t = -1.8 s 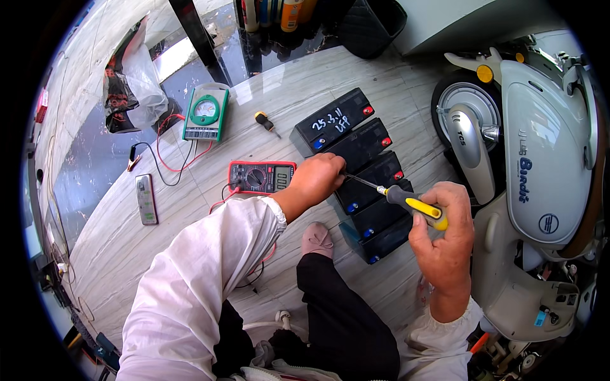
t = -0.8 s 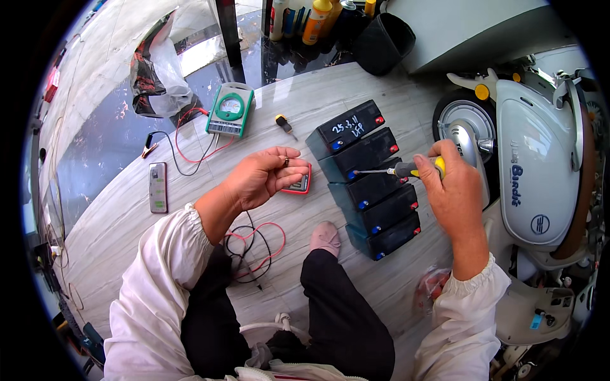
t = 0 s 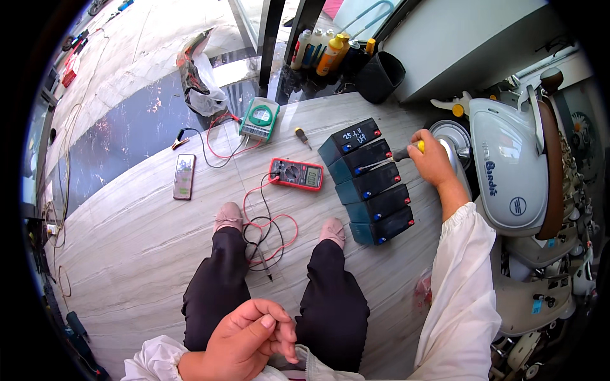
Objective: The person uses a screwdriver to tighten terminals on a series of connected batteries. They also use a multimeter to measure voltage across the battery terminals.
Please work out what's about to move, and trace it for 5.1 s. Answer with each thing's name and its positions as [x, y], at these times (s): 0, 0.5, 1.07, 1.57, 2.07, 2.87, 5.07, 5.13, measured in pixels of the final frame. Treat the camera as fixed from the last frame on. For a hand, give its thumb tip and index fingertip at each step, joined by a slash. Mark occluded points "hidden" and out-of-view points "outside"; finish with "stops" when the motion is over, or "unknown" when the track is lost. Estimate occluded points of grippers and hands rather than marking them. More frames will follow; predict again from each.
long screwdriver with yellow and grey handle: [399, 155] [397, 154] [391, 154] [398, 151] [395, 155] [397, 154] [93, 345] [89, 346]
left hand: [261, 314]/[276, 314] [243, 310]/[255, 310] [244, 304]/[258, 305] [241, 306]/[256, 307] [242, 307]/[256, 308] [245, 311]/[259, 311] unknown
right hand: [408, 141]/[418, 139] [409, 139]/[419, 139] [404, 142]/[413, 137] [406, 134]/[415, 130] [409, 143]/[418, 139] [407, 136]/[416, 132] [90, 326]/[103, 338] [90, 335]/[103, 346]

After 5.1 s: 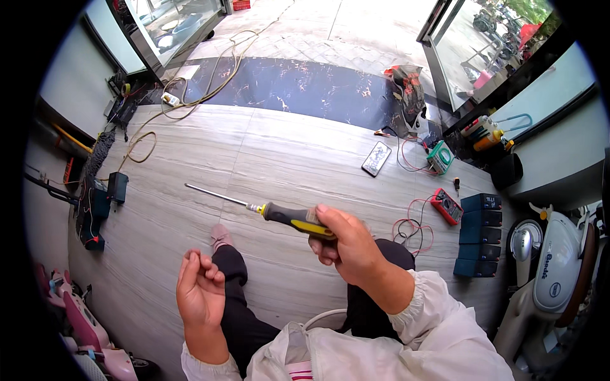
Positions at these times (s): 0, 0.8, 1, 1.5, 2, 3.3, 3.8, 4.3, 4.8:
long screwdriver with yellow and grey handle: [272, 211] [182, 163] [154, 152] [141, 146] [155, 139] [122, 157] [60, 170] [58, 185] [78, 169]
left hand: [190, 253]/[193, 248] [171, 126]/[192, 151] [141, 123]/[157, 141] [129, 128]/[139, 134] [138, 118]/[148, 121] [111, 146]/[121, 154] [74, 221]/[75, 218] [80, 213]/[81, 212] [95, 194]/[94, 193]
right hand: [324, 203]/[310, 225] [254, 165]/[255, 143] [361, 142]/[373, 145] [373, 171]/[392, 180] [374, 177]/[395, 179] [123, 180]/[122, 156] [57, 190]/[58, 166] [54, 183]/[57, 170] [76, 166]/[79, 158]

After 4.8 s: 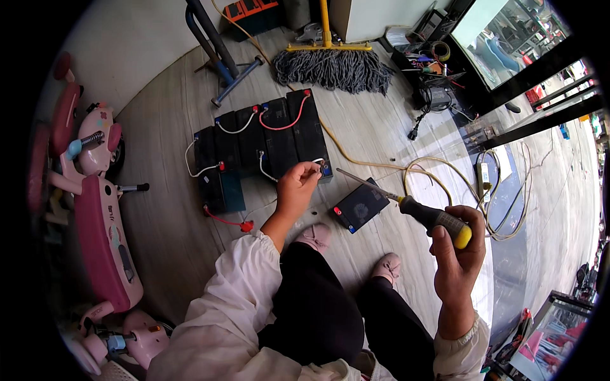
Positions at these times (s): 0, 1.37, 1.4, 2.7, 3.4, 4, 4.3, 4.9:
long screwdriver with yellow and grey handle: [410, 206] [390, 189] [390, 189] [374, 192] [365, 198] [374, 183] [368, 169] [368, 174]
left hand: [318, 174]/[317, 167] [322, 183]/[323, 175] [322, 183]/[322, 176] [321, 183]/[320, 177] [319, 183]/[318, 176] [323, 177]/[323, 171] [328, 166]/[327, 160] [327, 167]/[326, 160]
right hand: [435, 230]/[449, 214] [421, 187]/[424, 189] [420, 186]/[423, 189] [394, 210]/[406, 190] [397, 234]/[387, 212] [397, 199]/[408, 181] [389, 185]/[400, 164] [388, 191]/[398, 170]

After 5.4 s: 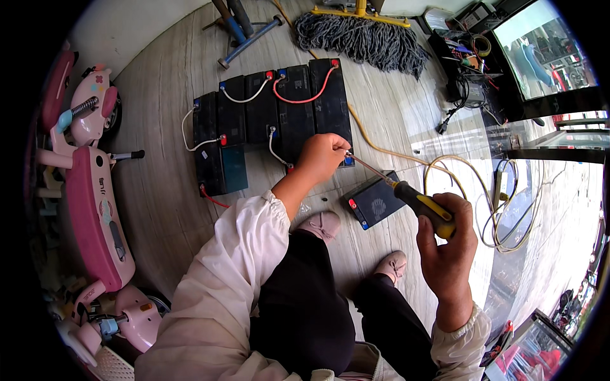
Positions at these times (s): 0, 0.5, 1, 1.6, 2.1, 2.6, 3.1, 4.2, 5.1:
long screwdriver with yellow and grey handle: [403, 191] [404, 187] [384, 165] [376, 149] [373, 143] [366, 145] [377, 145] [377, 152] [375, 151]
left hand: [344, 152]/[346, 146] [346, 152]/[348, 149] [342, 149]/[347, 147] [346, 152]/[350, 148] [354, 157]/[353, 154] stops
right hand: [420, 219]/[439, 198] [421, 213]/[437, 191] [407, 189]/[410, 161] [401, 157]/[406, 137] [392, 140]/[408, 122] [388, 130]/[399, 113] [402, 138]/[408, 120] [411, 155]/[406, 131] [402, 152]/[404, 129]

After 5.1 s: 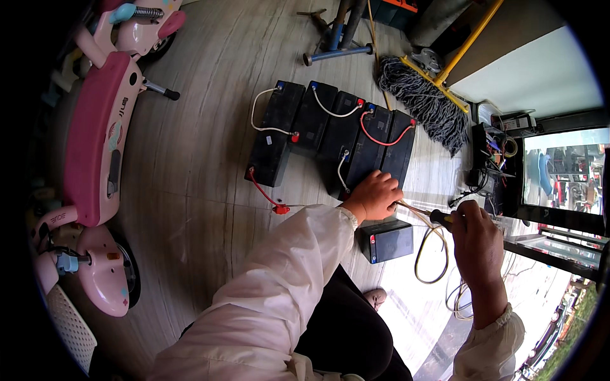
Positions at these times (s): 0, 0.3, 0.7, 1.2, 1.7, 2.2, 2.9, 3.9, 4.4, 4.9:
right hand: [455, 224]/[463, 211] [445, 225]/[457, 214] [452, 221]/[462, 210] [452, 222]/[463, 208] [457, 217]/[469, 211] [450, 218]/[461, 210] [448, 216]/[464, 205] [443, 216]/[465, 213] [447, 216]/[464, 211] [445, 225]/[460, 216]

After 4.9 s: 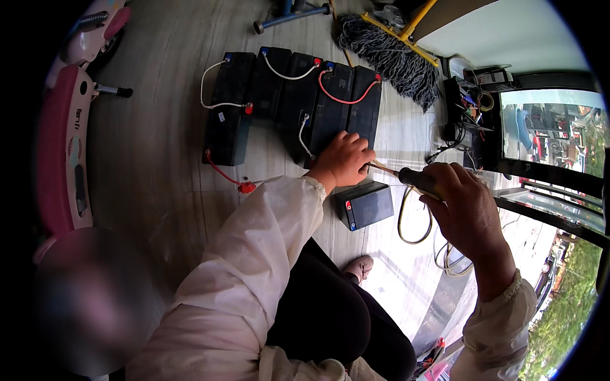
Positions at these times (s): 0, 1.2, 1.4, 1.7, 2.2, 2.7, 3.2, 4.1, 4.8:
long screwdriver with yellow and grey handle: [407, 175] [409, 171] [423, 145] [440, 85] [428, 76] [421, 63] [429, 61] [414, 53] [422, 56]
right hand: [426, 185]/[442, 173] [412, 170]/[430, 165] [438, 133]/[455, 137] [453, 77]/[469, 86] [441, 67]/[457, 77] [433, 58]/[441, 50] [439, 43]/[455, 52] [426, 43]/[430, 35] [432, 44]/[440, 38]

